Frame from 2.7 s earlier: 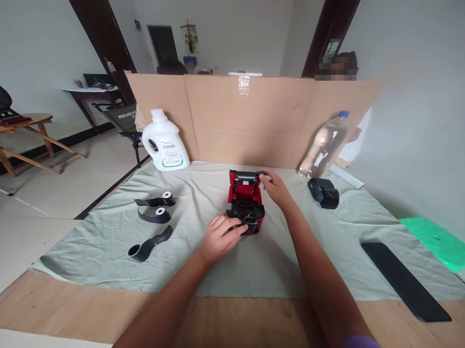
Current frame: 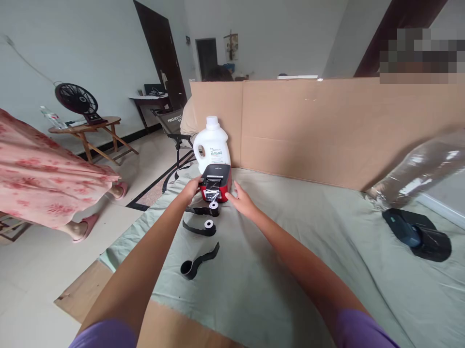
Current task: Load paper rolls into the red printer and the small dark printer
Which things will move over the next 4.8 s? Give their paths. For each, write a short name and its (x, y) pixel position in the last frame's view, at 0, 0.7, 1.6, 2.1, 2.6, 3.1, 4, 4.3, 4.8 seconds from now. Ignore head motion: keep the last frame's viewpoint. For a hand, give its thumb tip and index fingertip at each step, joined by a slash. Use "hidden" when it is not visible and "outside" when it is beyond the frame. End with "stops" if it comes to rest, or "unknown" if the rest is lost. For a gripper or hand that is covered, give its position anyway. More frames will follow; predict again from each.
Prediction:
small dark printer: (414, 233) (413, 233) (305, 235) (300, 245) (300, 242) (300, 243) (299, 242) (300, 237) (299, 236)
black paper roll with white core: (432, 244) (427, 248) (315, 257) (308, 267) (315, 261) (315, 261) (315, 261) (315, 261) (313, 243)
left hand: (203, 180)/(206, 175) (334, 320)/(337, 288) (336, 340)/(336, 301) (325, 329)/(321, 322) (287, 232)/(287, 231) (288, 233)/(282, 234) (294, 230)/(291, 221) (297, 212)/(295, 214) (300, 236)/(305, 233)
right hand: (226, 195)/(230, 179) (407, 229)/(437, 224) (296, 239)/(312, 220) (291, 238)/(315, 216) (325, 227)/(317, 218) stops

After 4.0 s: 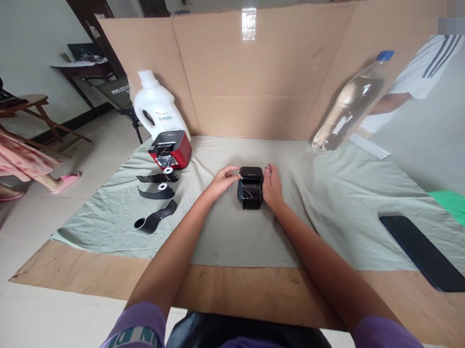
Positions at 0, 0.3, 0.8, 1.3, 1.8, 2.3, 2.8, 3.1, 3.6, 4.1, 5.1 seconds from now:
small dark printer: (250, 187) (252, 182) (253, 182) (252, 179) (250, 179) (249, 180) (250, 179) (251, 179) stops
thin black paper roll with wide core: (142, 225) (142, 225) (142, 225) (142, 225) (142, 225) (142, 225) (149, 202) (158, 216) (167, 207) (239, 166) (250, 184)
black paper roll with white core: (251, 195) (251, 195) (252, 182) (177, 174) (137, 206) (143, 206) stops
left hand: (241, 176)/(241, 170) (243, 160)/(242, 163) (248, 181)/(254, 178) (183, 178)/(181, 168) (138, 215)/(140, 204) (129, 219)/(129, 208) (156, 209)/(157, 198) (161, 217)/(164, 205) (174, 208)/(177, 200) (240, 158)/(237, 159) (257, 189)/(257, 180)

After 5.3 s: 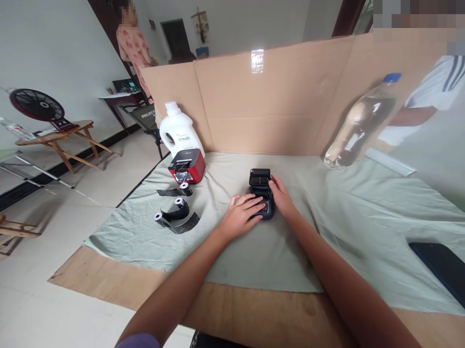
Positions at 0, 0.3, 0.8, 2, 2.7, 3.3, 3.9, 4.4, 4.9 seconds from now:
small dark printer: (261, 195) (260, 199) (260, 201) (260, 202) (270, 202) (356, 173) (354, 176) (350, 180) (350, 180)
thin black paper roll with wide core: (260, 201) (259, 203) (259, 204) (260, 203) (271, 201) hidden hidden hidden hidden
left hand: (261, 218)/(265, 207) (261, 218)/(265, 209) (256, 215)/(266, 212) (254, 205)/(252, 189) (271, 207)/(264, 192) (356, 179)/(347, 170) (355, 183)/(339, 171) (179, 152)/(174, 144) (179, 161)/(183, 163)
right hand: (270, 181)/(268, 175) (266, 185)/(263, 180) (263, 196)/(261, 185) (264, 195)/(264, 183) (269, 217)/(277, 191) (346, 183)/(355, 174) (347, 187)/(355, 174) (252, 179)/(262, 160) (189, 176)/(201, 157)

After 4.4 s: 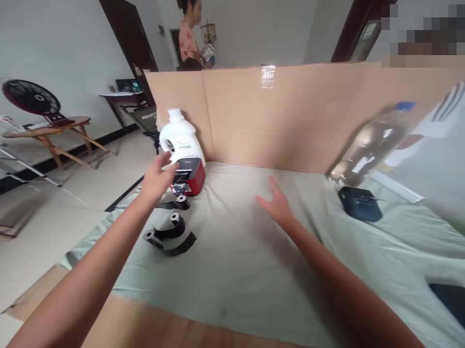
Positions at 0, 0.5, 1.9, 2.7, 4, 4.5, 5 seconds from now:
red printer with black lid: (187, 177) (188, 175) (271, 227) (270, 226) (270, 228) stops
black paper roll with white core: (180, 187) (184, 186) (271, 252) stops
left hand: (180, 164)/(175, 154) (178, 170)/(182, 172) (257, 228)/(252, 204) (254, 230)/(251, 206) (254, 232)/(249, 233) (254, 239)/(254, 213) (251, 228)/(252, 200)
right hand: (256, 197)/(267, 177) (188, 187)/(202, 167) (269, 249)/(286, 217) (271, 251)/(296, 219) (269, 250)/(292, 219) unknown

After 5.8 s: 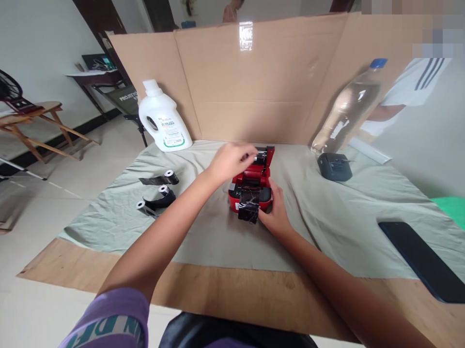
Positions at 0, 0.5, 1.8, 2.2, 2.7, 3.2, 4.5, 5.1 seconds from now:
black paper roll with white core: (249, 199) (250, 197) (255, 191) (205, 166) (152, 163) (163, 160) (167, 164) (167, 164)
black paper roll with white core: (171, 177) (171, 177) (171, 177) (171, 177) (171, 177) (171, 177) (160, 166) (252, 168)
left hand: (254, 156)/(259, 159) (239, 168)/(251, 184) (254, 186)/(260, 180) (207, 159)/(208, 151) (159, 152)/(156, 160) (169, 170)/(164, 165) (168, 165)/(168, 157) (249, 168)/(246, 155)
right hand: (255, 205)/(268, 177) (259, 206)/(264, 188) (258, 209)/(264, 189) (255, 208)/(264, 188) (254, 207)/(263, 188) (255, 207)/(263, 187) (273, 202)/(274, 178) (261, 171)/(253, 165)

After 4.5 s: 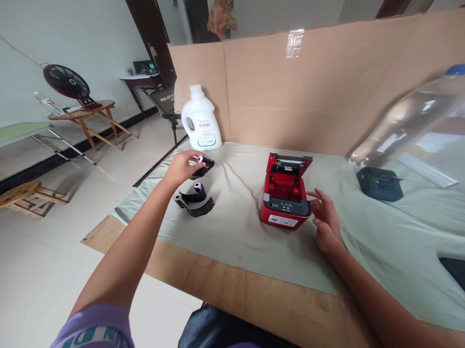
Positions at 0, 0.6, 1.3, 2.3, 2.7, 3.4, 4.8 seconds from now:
black paper roll with white core: (208, 162) (208, 162) (208, 162) (208, 162) (208, 162) (208, 162) (163, 187)
black paper roll with white core: (199, 164) (294, 177) (284, 193) (285, 201) stops
left hand: (206, 165)/(206, 157) (294, 178)/(290, 164) (289, 214)/(300, 213) (291, 213)/(293, 218) (288, 215)/(294, 216) (266, 188)/(270, 176) (167, 187)/(157, 190)
right hand: (311, 215)/(314, 190) (307, 182)/(298, 175) (293, 189)/(288, 192) (311, 163)/(304, 171) (308, 189)/(306, 177) (305, 195)/(303, 178) (305, 194)/(303, 180)

